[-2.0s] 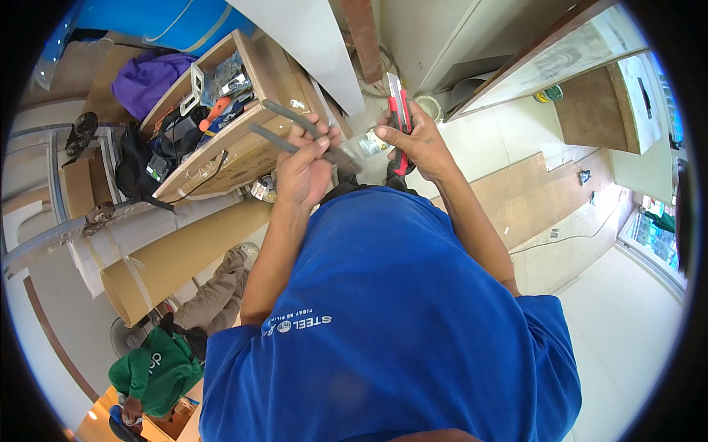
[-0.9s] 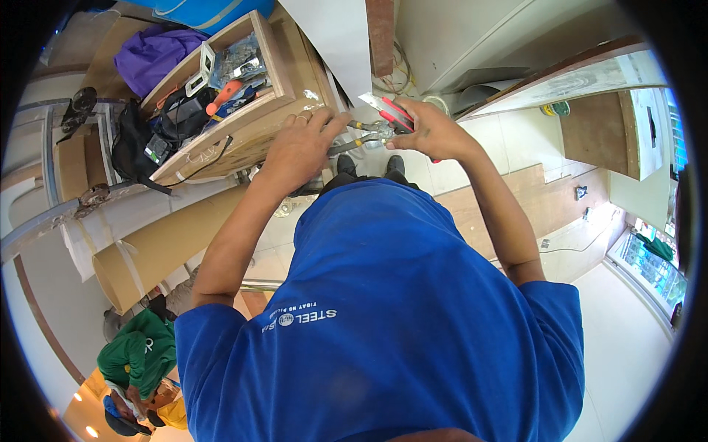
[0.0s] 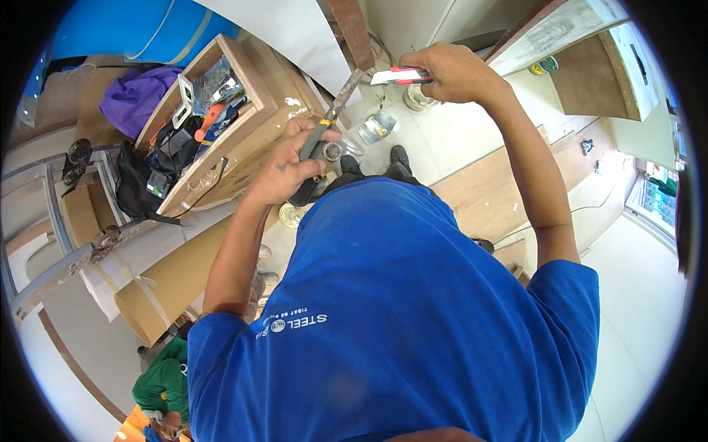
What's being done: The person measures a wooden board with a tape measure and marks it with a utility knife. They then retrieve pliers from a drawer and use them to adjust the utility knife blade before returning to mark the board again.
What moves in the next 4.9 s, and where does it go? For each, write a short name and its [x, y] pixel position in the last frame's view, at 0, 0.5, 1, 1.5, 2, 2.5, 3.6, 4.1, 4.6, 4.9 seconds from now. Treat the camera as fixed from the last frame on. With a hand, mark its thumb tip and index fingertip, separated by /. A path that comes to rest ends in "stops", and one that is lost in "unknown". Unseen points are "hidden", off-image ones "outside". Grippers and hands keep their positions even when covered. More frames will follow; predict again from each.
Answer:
gray-handled pliers: [330, 117] [340, 120] [342, 120] [342, 123] [347, 123] [348, 122] [352, 118] [352, 116] [355, 115] [358, 117]
left hand: [320, 169]/[336, 136] [326, 175]/[349, 143] [333, 167]/[343, 151] [331, 172]/[338, 160] [334, 174]/[340, 162] [335, 170]/[341, 162] [337, 164]/[346, 156] [336, 162]/[344, 155] [340, 160]/[347, 152] [343, 161]/[351, 152]
right hand: [430, 85]/[402, 68] [431, 85]/[411, 71] [428, 86]/[406, 71] [425, 89]/[405, 74] [428, 90]/[407, 76] [429, 91]/[408, 76] [433, 87]/[411, 70] [432, 88]/[411, 70] [419, 87]/[412, 68] [402, 81]/[407, 80]

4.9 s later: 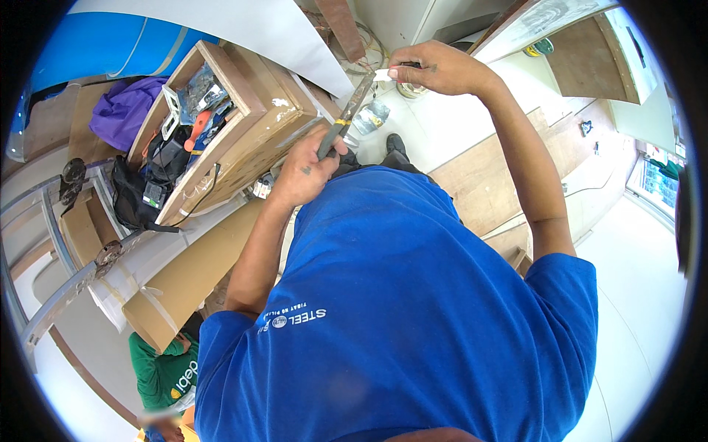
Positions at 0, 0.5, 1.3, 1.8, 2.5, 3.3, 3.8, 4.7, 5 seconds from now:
gray-handled pliers: [346, 116] [352, 118] [357, 117] [357, 118] [354, 120] [350, 115] [352, 107] [328, 106] [301, 106]
red and black utility knife: [410, 67] [413, 68] [414, 68] [413, 71] [405, 75] [394, 73] [387, 66] [407, 35] [389, 33]
left hand: [334, 162]/[341, 153] [337, 168]/[354, 148] [344, 168]/[360, 145] [346, 164]/[360, 143] [337, 157]/[349, 145] [338, 156]/[344, 143] [339, 143]/[344, 132] [330, 150]/[337, 133] [310, 156]/[316, 131]
right hand: [389, 76]/[395, 74] [397, 76]/[400, 72] [399, 75]/[407, 74] [401, 78]/[407, 78] [396, 82]/[400, 79] [390, 79]/[397, 76] [387, 73]/[395, 70] [387, 38]/[390, 39] [369, 40]/[372, 40]

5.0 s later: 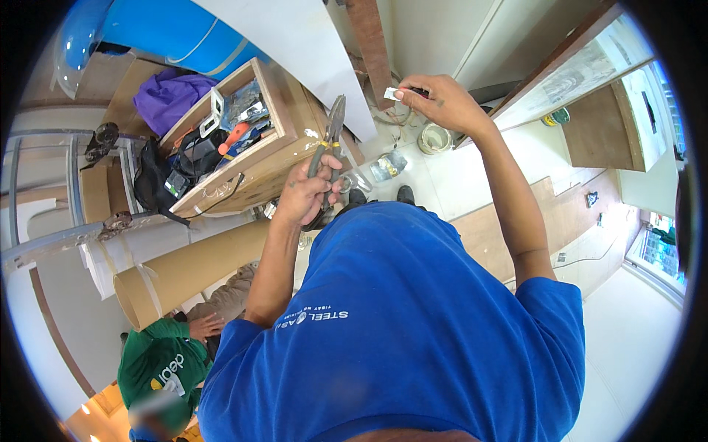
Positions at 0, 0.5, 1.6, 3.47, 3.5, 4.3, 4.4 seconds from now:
gray-handled pliers: [331, 140] [308, 139] [253, 137] [303, 164] stops
red and black utility knife: [416, 92] [375, 90] [310, 159] [342, 125] stops
left hand: [329, 185]/[339, 164] [314, 188]/[321, 161] [281, 165]/[271, 159] [296, 209]/[307, 196] [297, 209]/[308, 197] stops
right hand: [399, 95]/[401, 96] [358, 94]/[365, 96] [282, 159]/[297, 146] [344, 133]/[329, 117] [345, 133]/[330, 118] [353, 132]/[330, 120] [353, 133]/[330, 120]

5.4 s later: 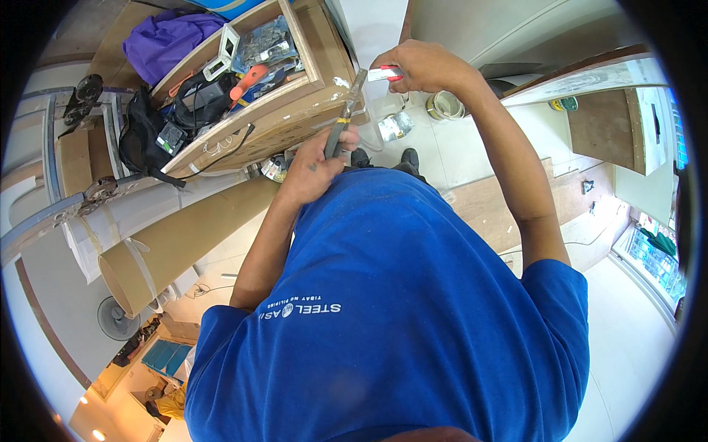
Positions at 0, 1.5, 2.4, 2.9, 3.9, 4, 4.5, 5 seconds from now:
red and black utility knife: [393, 74] [386, 72] [385, 75] [387, 75] [409, 93] [409, 91] [409, 90] [412, 97]
left hand: [336, 166]/[356, 140] [334, 165]/[351, 137] [333, 164]/[340, 153] stops
right hand: [398, 89]/[378, 69] [392, 82]/[374, 66] [392, 86]/[370, 69] [393, 89]/[371, 71] [410, 98]/[392, 89] [413, 97]/[396, 87] [414, 95]/[399, 84] [425, 95]/[409, 90]

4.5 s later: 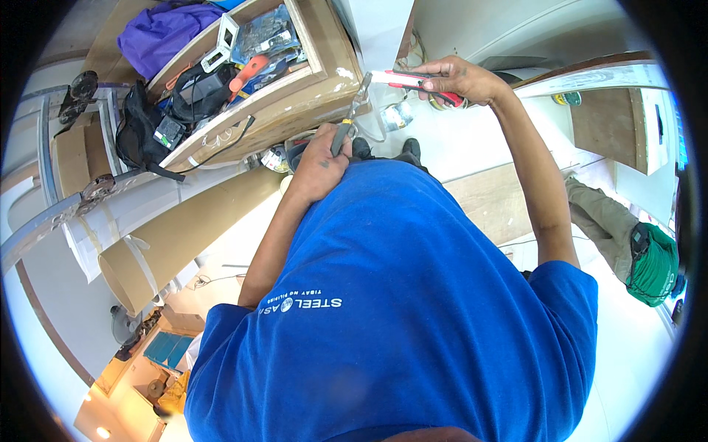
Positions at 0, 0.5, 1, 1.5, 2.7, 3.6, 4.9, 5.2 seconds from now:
red and black utility knife: [415, 83] [419, 90] [417, 82] [419, 77] [429, 77] [430, 75] [425, 70] [424, 70]
left hand: [344, 157]/[344, 150] [341, 158]/[344, 151] [344, 160]/[346, 152] [340, 159]/[357, 129] [347, 160]/[366, 133] [348, 160]/[365, 127] [346, 157]/[362, 133] [345, 159]/[362, 133]
right hand: [421, 88]/[405, 76] [432, 89]/[414, 82] [430, 78]/[420, 78] [435, 76]/[427, 74] [445, 76]/[433, 72] [443, 74]/[431, 68] [440, 70]/[430, 65] [438, 70]/[426, 63]

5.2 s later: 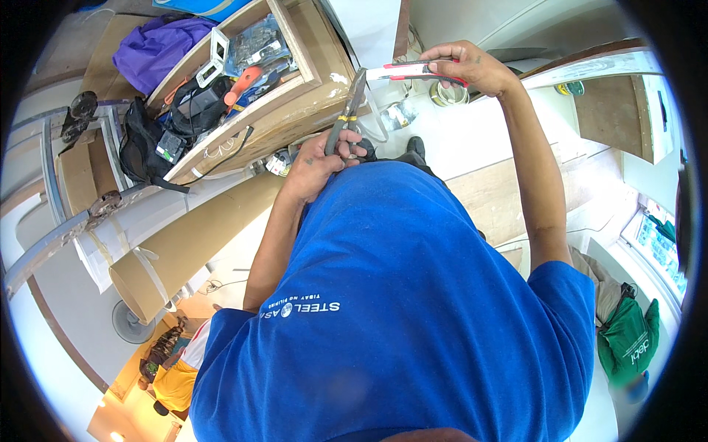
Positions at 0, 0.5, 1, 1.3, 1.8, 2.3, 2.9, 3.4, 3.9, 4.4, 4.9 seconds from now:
gray-handled pliers: [348, 113] [350, 113] [351, 112] [347, 110] [349, 112] [348, 113] [347, 114] [351, 114] [364, 110] [363, 87] [351, 69]
red and black utility knife: [417, 71] [418, 67] [420, 67] [421, 67] [419, 66] [418, 67] [415, 68] [420, 69] [420, 71] [416, 52] [419, 50]
left hand: [342, 166]/[358, 139] [342, 164]/[358, 137] [343, 159]/[355, 142] [341, 160]/[355, 140] [343, 158]/[356, 141] [341, 161]/[347, 154] [339, 160]/[348, 151] [344, 159]/[347, 154] [355, 154]/[358, 149] [357, 132]/[359, 127] [347, 116]/[346, 107]
right hand: [431, 70]/[419, 64] [432, 65]/[420, 60] [434, 66]/[422, 60] [434, 65]/[422, 58] [433, 65]/[422, 59] [431, 64]/[420, 59] [428, 65]/[417, 60] [430, 68]/[422, 63] [417, 80]/[419, 62] [417, 57]/[421, 48] [419, 58]/[425, 48]

